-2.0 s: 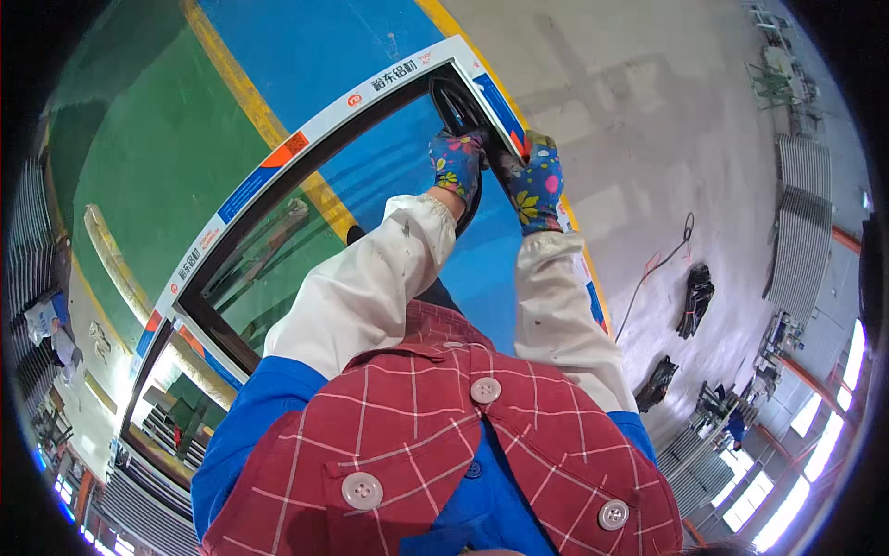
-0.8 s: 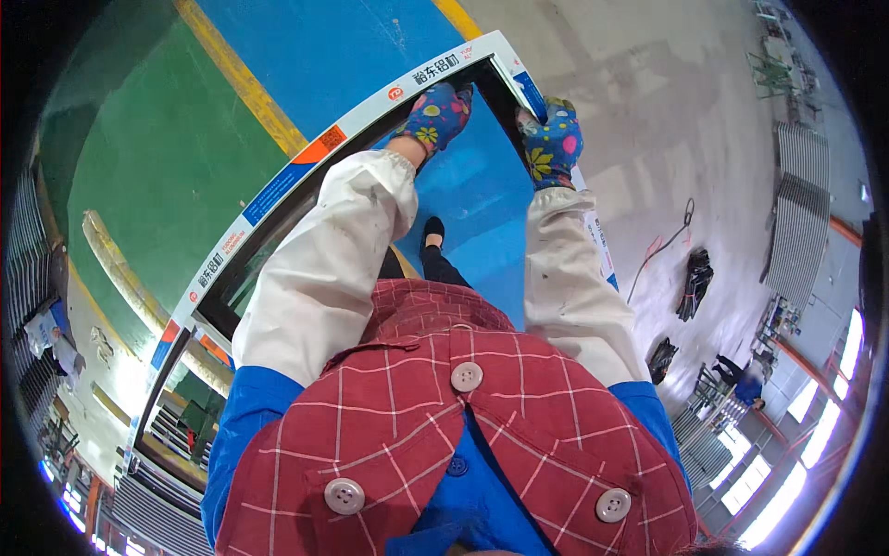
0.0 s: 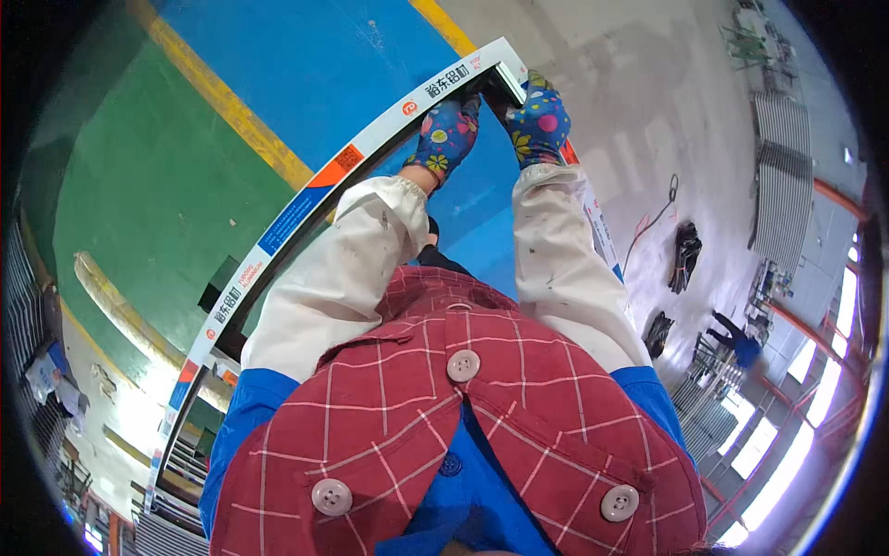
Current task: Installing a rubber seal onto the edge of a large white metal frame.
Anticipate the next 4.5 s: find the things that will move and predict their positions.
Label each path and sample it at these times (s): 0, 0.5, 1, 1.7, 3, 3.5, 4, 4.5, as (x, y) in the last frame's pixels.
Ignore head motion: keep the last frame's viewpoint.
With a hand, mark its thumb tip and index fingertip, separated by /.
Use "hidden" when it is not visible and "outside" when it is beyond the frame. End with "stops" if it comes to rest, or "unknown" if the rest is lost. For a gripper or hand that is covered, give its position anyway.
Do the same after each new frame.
long black rubber seal strip: (485, 83) (503, 90) (498, 89) (493, 89) (435, 105) (409, 216) (338, 383) (209, 348)
left hand: (474, 110)/(471, 98) (498, 107)/(490, 124) (494, 105)/(483, 118) (477, 101)/(482, 96) (425, 129)/(433, 129) (399, 286)/(394, 279) (378, 421)/(331, 439) (346, 422)/(305, 392)
right hand: (508, 105)/(532, 77) (516, 100)/(537, 80) (514, 89)/(537, 77) (492, 75)/(478, 44) (462, 87)/(438, 53) (449, 88)/(426, 58) (394, 300)/(362, 301) (321, 241)/(299, 230)

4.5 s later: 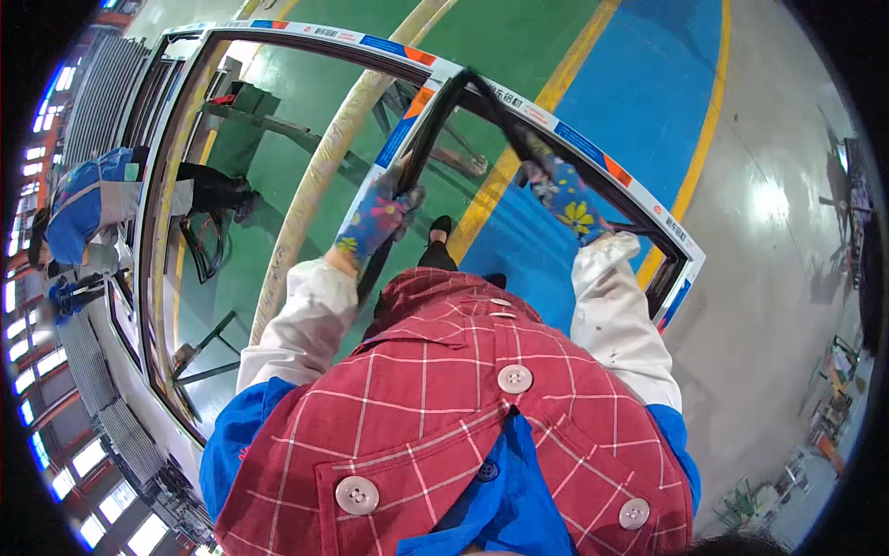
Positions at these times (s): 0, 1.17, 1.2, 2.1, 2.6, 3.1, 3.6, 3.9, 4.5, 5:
long black rubber seal strip: (465, 78) (526, 142) (525, 143) (521, 142) (518, 140) (488, 108) (474, 105) (459, 96) stops
left hand: (424, 203)/(429, 166) (517, 130)/(521, 131) (518, 129)/(522, 130) (512, 129)/(512, 118) (518, 134)/(514, 133) (427, 171)/(423, 127) (443, 164)/(443, 161) (430, 157)/(426, 150) (446, 158)/(445, 166) (444, 158)/(447, 163)
right hand: (545, 173)/(546, 155) (538, 139)/(557, 119) (537, 140)/(556, 120) (531, 136)/(545, 116) (530, 131)/(539, 111) (519, 123)/(527, 104) (502, 116)/(518, 98) (490, 107)/(509, 93) (493, 117)/(493, 78) (487, 113)/(488, 76)

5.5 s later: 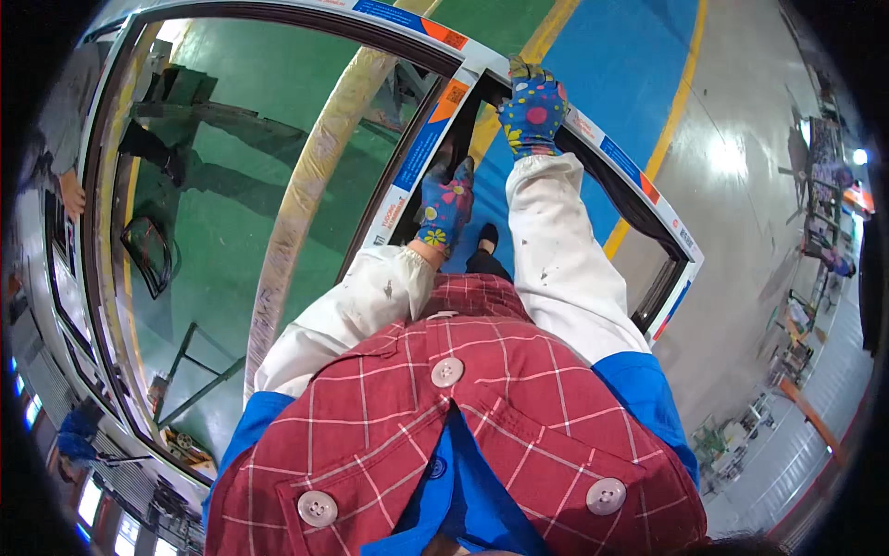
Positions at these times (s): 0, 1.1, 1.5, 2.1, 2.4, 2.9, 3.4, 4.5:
long black rubber seal strip: (483, 89) (450, 124) (443, 131) (462, 109) (457, 104) (449, 89) (454, 91) (415, 177)
left hand: (470, 163)/(466, 156) (445, 169)/(430, 168) (446, 167)/(436, 159) (446, 105)/(429, 97) (446, 112)/(425, 100) (440, 104)/(419, 100) (435, 111)/(421, 97) (393, 204)/(376, 192)
right hand: (504, 97)/(513, 59) (464, 100)/(434, 87) (454, 90)/(428, 81) (446, 86)/(438, 83) (493, 115)/(482, 80) (439, 115)/(446, 120) (484, 133)/(477, 114) (440, 134)/(398, 124)

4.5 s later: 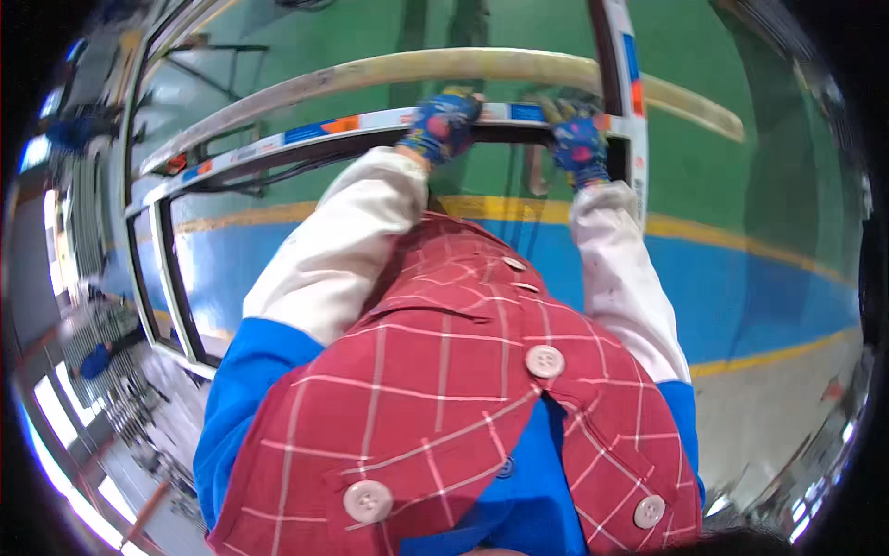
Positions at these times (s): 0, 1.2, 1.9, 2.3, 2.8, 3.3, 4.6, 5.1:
long black rubber seal strip: (507, 135) (447, 143) (343, 154) (330, 155) (304, 156) (257, 173) (239, 178) (247, 179)
left hand: (478, 126)/(482, 108) (366, 127)/(372, 117) (315, 141)/(317, 135) (274, 163)/(270, 145) (273, 159)/(270, 140) (226, 182)/(236, 173) (212, 182)/(223, 178) (231, 185)/(239, 176)
right hand: (550, 141)/(542, 103) (462, 141)/(446, 108) (337, 153)/(329, 129) (346, 151)/(334, 122) (305, 155)/(293, 132) (268, 171)/(249, 141) (238, 171)/(234, 151) (234, 174)/(229, 155)

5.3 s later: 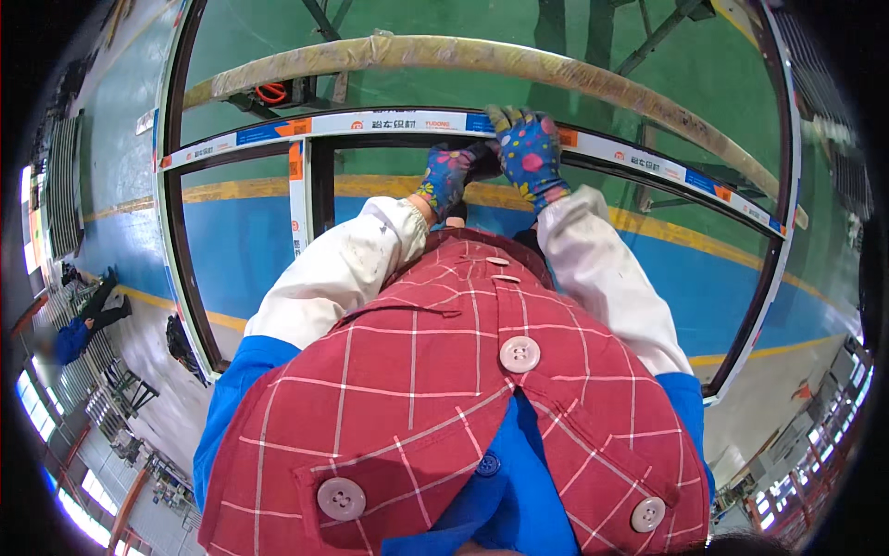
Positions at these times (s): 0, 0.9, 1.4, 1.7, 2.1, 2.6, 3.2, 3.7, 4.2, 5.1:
long black rubber seal strip: (482, 153) (486, 157) (488, 154) (491, 152) (483, 148) (593, 156) (738, 317) (723, 356) (721, 353) (721, 333)
left hand: (477, 165)/(485, 151) (490, 172)/(489, 163) (489, 170)/(492, 160) (477, 138)/(478, 110) (470, 137)/(467, 126) (566, 163)/(598, 138) (726, 327)/(722, 325) (729, 353)/(722, 350) (717, 340)/(719, 339) (714, 315)/(716, 316)
right hand: (496, 139)/(496, 107) (487, 149)/(494, 120) (485, 151)/(479, 114) (501, 142)/(497, 116) (485, 144)/(486, 113) (600, 195)/(613, 172) (705, 360)/(709, 358) (726, 370)/(735, 374) (723, 359)/(727, 363) (723, 347)/(729, 351)

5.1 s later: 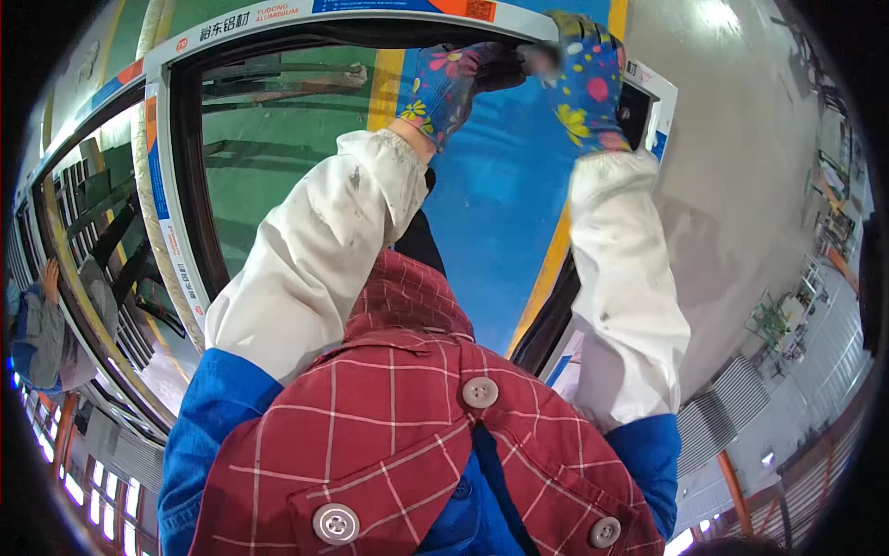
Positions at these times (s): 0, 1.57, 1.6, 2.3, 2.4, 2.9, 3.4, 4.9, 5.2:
long black rubber seal strip: (511, 53) (423, 48) (417, 46) (425, 37) (427, 30) (412, 30) (384, 34) (384, 34) (475, 310)
left hand: (466, 72)/(474, 57) (406, 67)/(422, 54) (398, 61)/(419, 50) (397, 7)/outside (402, 7)/outside (381, 16)/outside (351, 26)/outside (472, 375)/(474, 373) (475, 402)/(479, 398)
right hand: (550, 50)/(566, 27) (420, 24)/outside (422, 27)/outside (446, 27)/outside (441, 28)/outside (434, 26)/outside (408, 46)/(420, 4) (424, 418)/(429, 414) (441, 446)/(451, 445)

